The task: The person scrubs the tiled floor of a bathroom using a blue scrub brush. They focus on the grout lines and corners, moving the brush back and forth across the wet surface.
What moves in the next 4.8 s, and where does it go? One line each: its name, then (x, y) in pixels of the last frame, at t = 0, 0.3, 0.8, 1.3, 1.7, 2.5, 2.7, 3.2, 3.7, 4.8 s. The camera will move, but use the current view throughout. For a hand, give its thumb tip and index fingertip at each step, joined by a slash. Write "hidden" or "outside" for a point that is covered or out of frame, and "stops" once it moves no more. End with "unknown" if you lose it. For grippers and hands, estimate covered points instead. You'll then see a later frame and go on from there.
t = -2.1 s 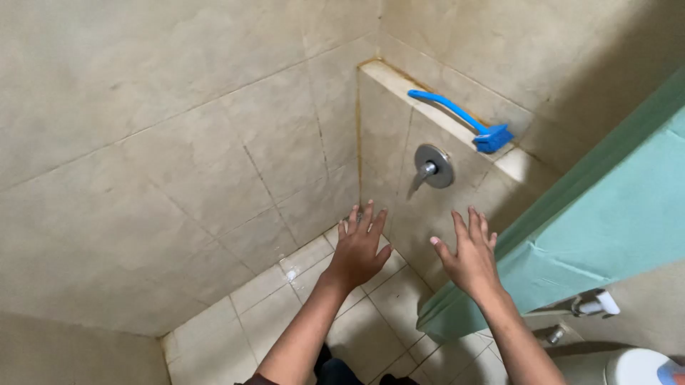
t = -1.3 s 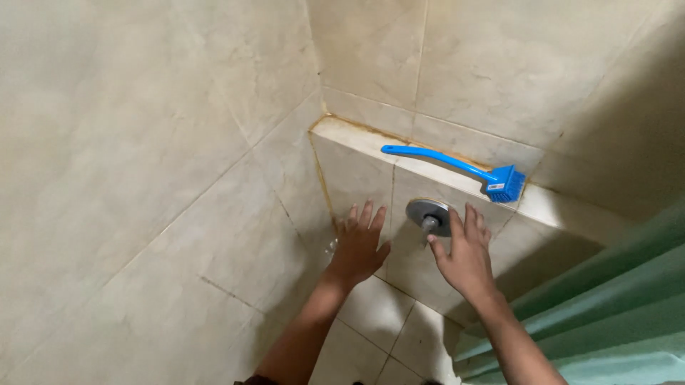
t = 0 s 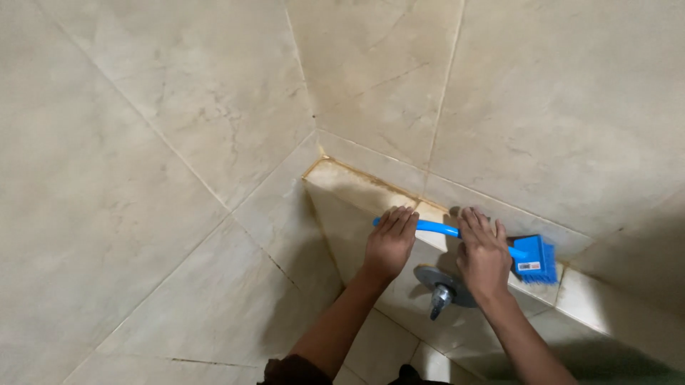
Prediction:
blue long-handled scrub brush: (467, 234) (454, 236) (413, 244) (285, 314) outside outside outside outside outside outside
left hand: (412, 232)/(414, 216) (397, 243)/(395, 227) (387, 283)/(379, 279) (316, 366)/(319, 358) outside outside outside outside outside outside
right hand: (467, 249)/(461, 216) (451, 244)/(440, 218) (418, 243)/(402, 225) (315, 299)/(312, 272) outside outside outside outside outside outside

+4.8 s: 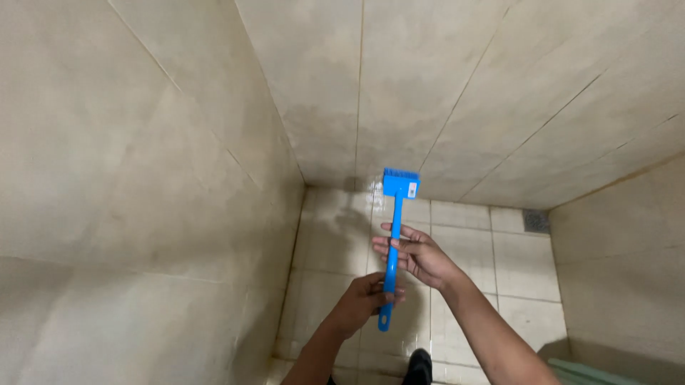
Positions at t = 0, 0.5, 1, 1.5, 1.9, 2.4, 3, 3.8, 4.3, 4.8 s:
blue long-handled scrub brush: (395, 240) (397, 256) (397, 277) (403, 303) (401, 276) (388, 293) (394, 305) (419, 279) (408, 284) (405, 281)
left hand: (392, 299)/(398, 285) (397, 297)/(400, 290) (400, 309)/(404, 305) (410, 333)/(410, 328) (404, 299)/(406, 299) (393, 319)/(397, 318) (398, 333)/(401, 331) (419, 300)/(420, 301) (407, 304)/(409, 306) (405, 303)/(407, 305)
right hand: (395, 241)/(383, 226) (400, 263)/(389, 254) (398, 279)/(391, 273) (402, 299)/(398, 300) (401, 272)/(397, 273) (389, 289)/(385, 291) (395, 299)/(392, 296) (421, 274)/(420, 269) (411, 277)/(409, 272) (407, 276)/(406, 269)

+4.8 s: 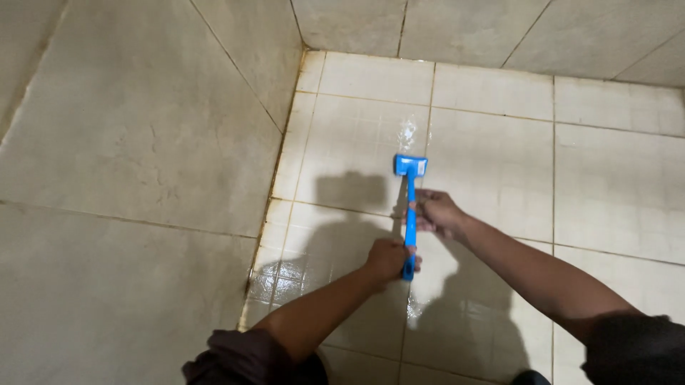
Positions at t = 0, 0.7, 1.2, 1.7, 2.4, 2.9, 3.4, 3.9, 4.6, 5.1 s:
blue long-handled scrub brush: (412, 212) (392, 235) (411, 196) (406, 242) (404, 269) (395, 219) (399, 239) (412, 177) (397, 161) (400, 159)
left hand: (411, 248)/(415, 250) (395, 275)/(399, 282) (413, 234)/(417, 239) (410, 285)/(415, 291) (412, 311)/(416, 316) (400, 256)/(403, 260) (407, 282)/(409, 287) (416, 210)/(418, 214) (406, 194)/(411, 193) (404, 189)/(410, 189)
right hand: (414, 202)/(413, 191) (393, 227)/(386, 223) (414, 187)/(406, 186) (408, 233)/(400, 232) (402, 254)/(397, 260) (393, 206)/(388, 212) (399, 225)/(394, 231) (415, 162)/(406, 172) (400, 158)/(393, 159) (402, 151)/(395, 154)

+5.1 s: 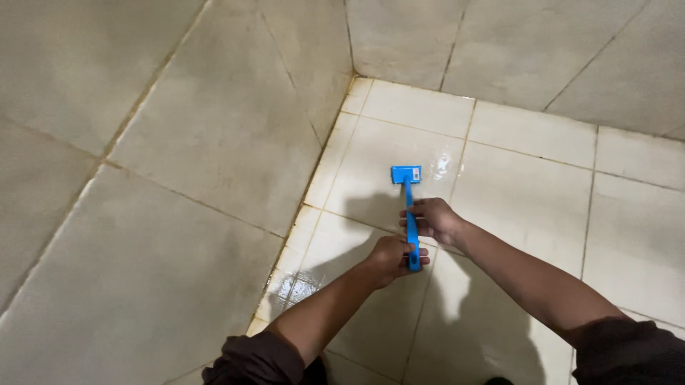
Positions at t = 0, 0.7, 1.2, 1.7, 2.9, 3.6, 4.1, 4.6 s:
blue long-handled scrub brush: (411, 214) (374, 215) (382, 222) (386, 234) (423, 261) (435, 245) (435, 211) (447, 238)
left hand: (413, 247)/(421, 246) (388, 247)/(398, 244) (383, 256)/(390, 255) (392, 265)/(402, 267) (430, 296)/(434, 300) (435, 285)/(444, 288) (440, 247)/(445, 248) (452, 274)/(455, 278)
right hand: (414, 206)/(406, 207) (372, 210)/(367, 215) (378, 215)/(373, 220) (386, 226)/(380, 229) (423, 254)/(416, 261) (434, 233)/(428, 238) (439, 200)/(429, 205) (449, 227)/(440, 230)

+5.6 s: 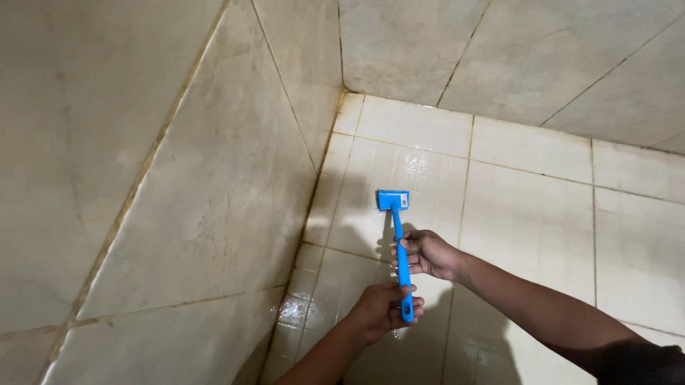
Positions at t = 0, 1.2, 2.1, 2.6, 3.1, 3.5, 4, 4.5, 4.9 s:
blue long-handled scrub brush: (401, 249) (404, 242) (402, 224) (406, 244) (404, 247) (398, 230) (397, 232) (397, 233) (397, 224)
left hand: (408, 288)/(414, 292) (411, 279)/(416, 283) (407, 262)/(412, 264) (415, 283)/(417, 283) (412, 287)/(415, 286) (403, 270)/(406, 269) (405, 270)/(407, 271) (404, 271)/(407, 273) (403, 261)/(404, 262)
right hand: (401, 238)/(394, 242) (404, 230)/(398, 235) (401, 214)/(397, 218) (406, 233)/(400, 237) (404, 236)/(398, 239) (399, 222)/(392, 224) (397, 220)/(390, 224) (396, 222)/(390, 226) (399, 214)/(391, 215)

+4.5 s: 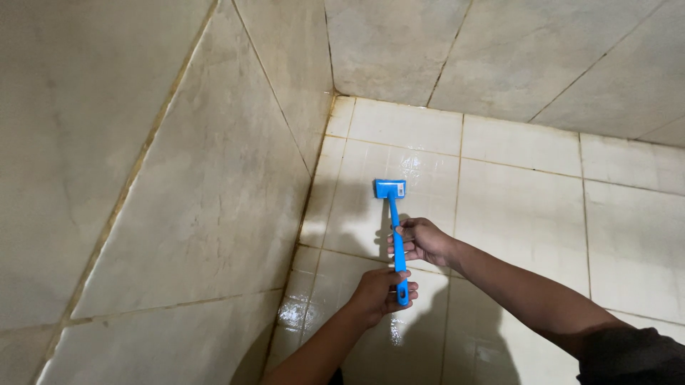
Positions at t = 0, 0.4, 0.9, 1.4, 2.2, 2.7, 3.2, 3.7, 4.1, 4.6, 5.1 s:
blue long-handled scrub brush: (398, 236) (398, 228) (399, 232) (402, 290) (402, 214) (405, 291) (401, 258) (404, 214) (398, 276) (395, 286) (401, 216)
left hand: (405, 274)/(408, 276) (404, 264)/(406, 265) (407, 265)/(409, 269) (418, 332)/(420, 331) (407, 248)/(408, 251) (412, 336)/(414, 336) (405, 303)/(408, 301) (401, 258)/(405, 256) (404, 320)/(409, 323) (403, 330)/(406, 331) (405, 257)/(407, 258)
right hand: (397, 226)/(391, 230) (400, 218)/(393, 219) (401, 221)/(393, 224) (399, 280)/(394, 285) (403, 203)/(396, 206) (407, 277)/(396, 286) (401, 249)/(393, 253) (408, 206)/(399, 208) (400, 265)/(391, 268) (397, 276)/(390, 275) (402, 210)/(394, 211)

